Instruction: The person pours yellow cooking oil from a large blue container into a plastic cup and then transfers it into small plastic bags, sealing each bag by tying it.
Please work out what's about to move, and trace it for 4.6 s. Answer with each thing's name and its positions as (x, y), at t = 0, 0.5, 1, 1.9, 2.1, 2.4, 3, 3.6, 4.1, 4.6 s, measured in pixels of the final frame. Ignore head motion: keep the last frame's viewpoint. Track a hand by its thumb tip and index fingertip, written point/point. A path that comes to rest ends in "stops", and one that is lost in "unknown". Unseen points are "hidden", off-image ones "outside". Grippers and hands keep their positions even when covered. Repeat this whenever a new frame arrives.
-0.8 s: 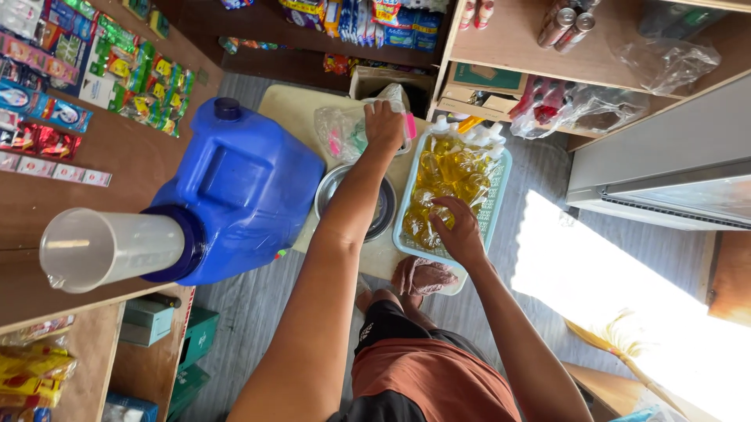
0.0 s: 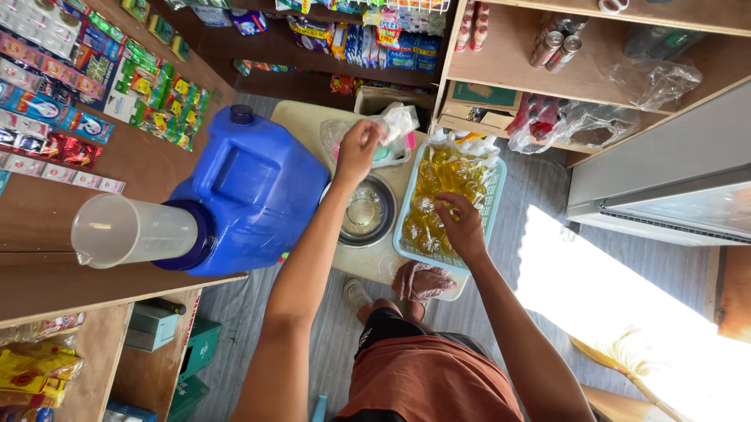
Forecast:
bunch of clear plastic bags: (395, 122) (410, 199) (429, 209) (394, 171) (379, 160) (357, 142) (375, 90) (398, 113) (390, 123) (390, 123)
single small clear plastic bag: hidden hidden hidden (504, 192) (516, 195) (526, 207) (517, 216) (482, 197) (478, 194) (484, 194)
left hand: (380, 130)/(381, 132) (402, 193)/(398, 186) (396, 188)/(400, 181) (357, 166)/(363, 164) (344, 155)/(348, 154) (338, 150)/(343, 151) (366, 88)/(365, 84) (403, 152)/(398, 143) (417, 151)/(408, 124) (447, 195)/(434, 165)
right hand: (437, 204)/(437, 195) (425, 192)/(431, 170) (466, 187)/(455, 190) (554, 165)/(539, 168) (560, 170)/(545, 172) (561, 175)/(541, 182) (547, 195)/(531, 200) (508, 185)/(496, 187) (512, 176)/(501, 176) (503, 185)/(496, 186)

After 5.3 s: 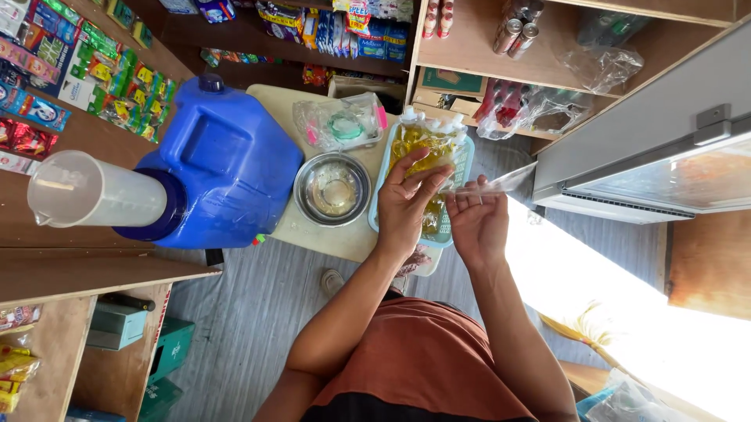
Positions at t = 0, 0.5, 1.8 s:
single small clear plastic bag: (490, 186) (481, 195) (448, 191)
left hand: (438, 180)/(427, 151) (450, 205)/(439, 172) (450, 219)/(434, 202)
right hand: (501, 189)/(483, 182) (519, 208)/(529, 176) (455, 227)/(468, 212)

